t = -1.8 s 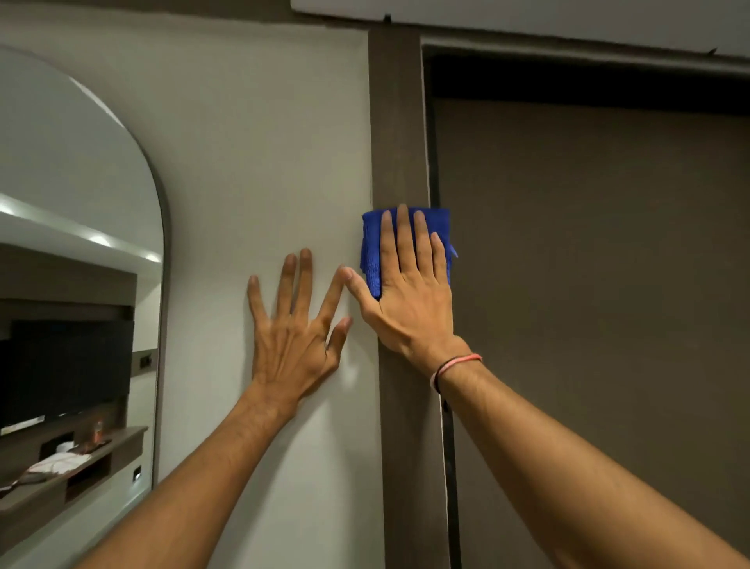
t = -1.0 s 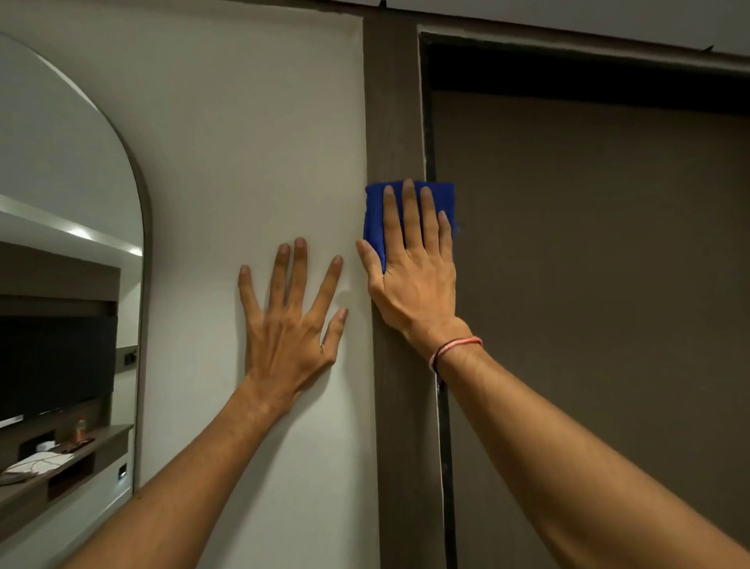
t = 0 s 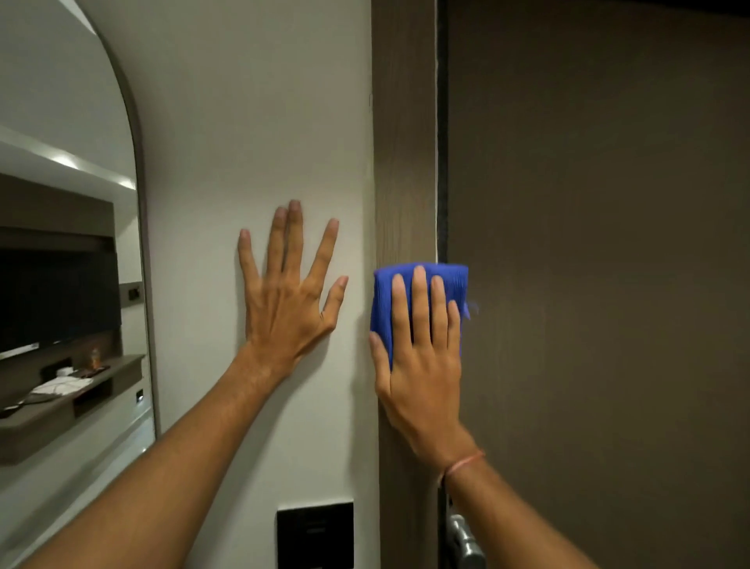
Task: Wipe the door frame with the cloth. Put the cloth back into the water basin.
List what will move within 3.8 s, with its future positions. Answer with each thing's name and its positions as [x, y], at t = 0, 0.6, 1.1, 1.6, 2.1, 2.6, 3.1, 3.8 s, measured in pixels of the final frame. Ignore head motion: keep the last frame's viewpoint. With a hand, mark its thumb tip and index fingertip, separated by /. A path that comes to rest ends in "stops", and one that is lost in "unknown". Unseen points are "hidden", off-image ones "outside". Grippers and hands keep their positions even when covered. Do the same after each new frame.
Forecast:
blue cloth: [418, 309] [420, 322] [419, 258] [417, 409] [423, 427] outside outside hidden
left hand: [341, 274]/[322, 218] [337, 314]/[320, 262] [337, 316]/[320, 262] [353, 335]/[326, 284] [397, 421]/[382, 429] outside/[740, 487] outside outside
right hand: [375, 332]/[405, 282] [377, 345]/[410, 301] [372, 292]/[408, 249] [424, 416]/[416, 375] [429, 408]/[461, 405] outside outside unknown

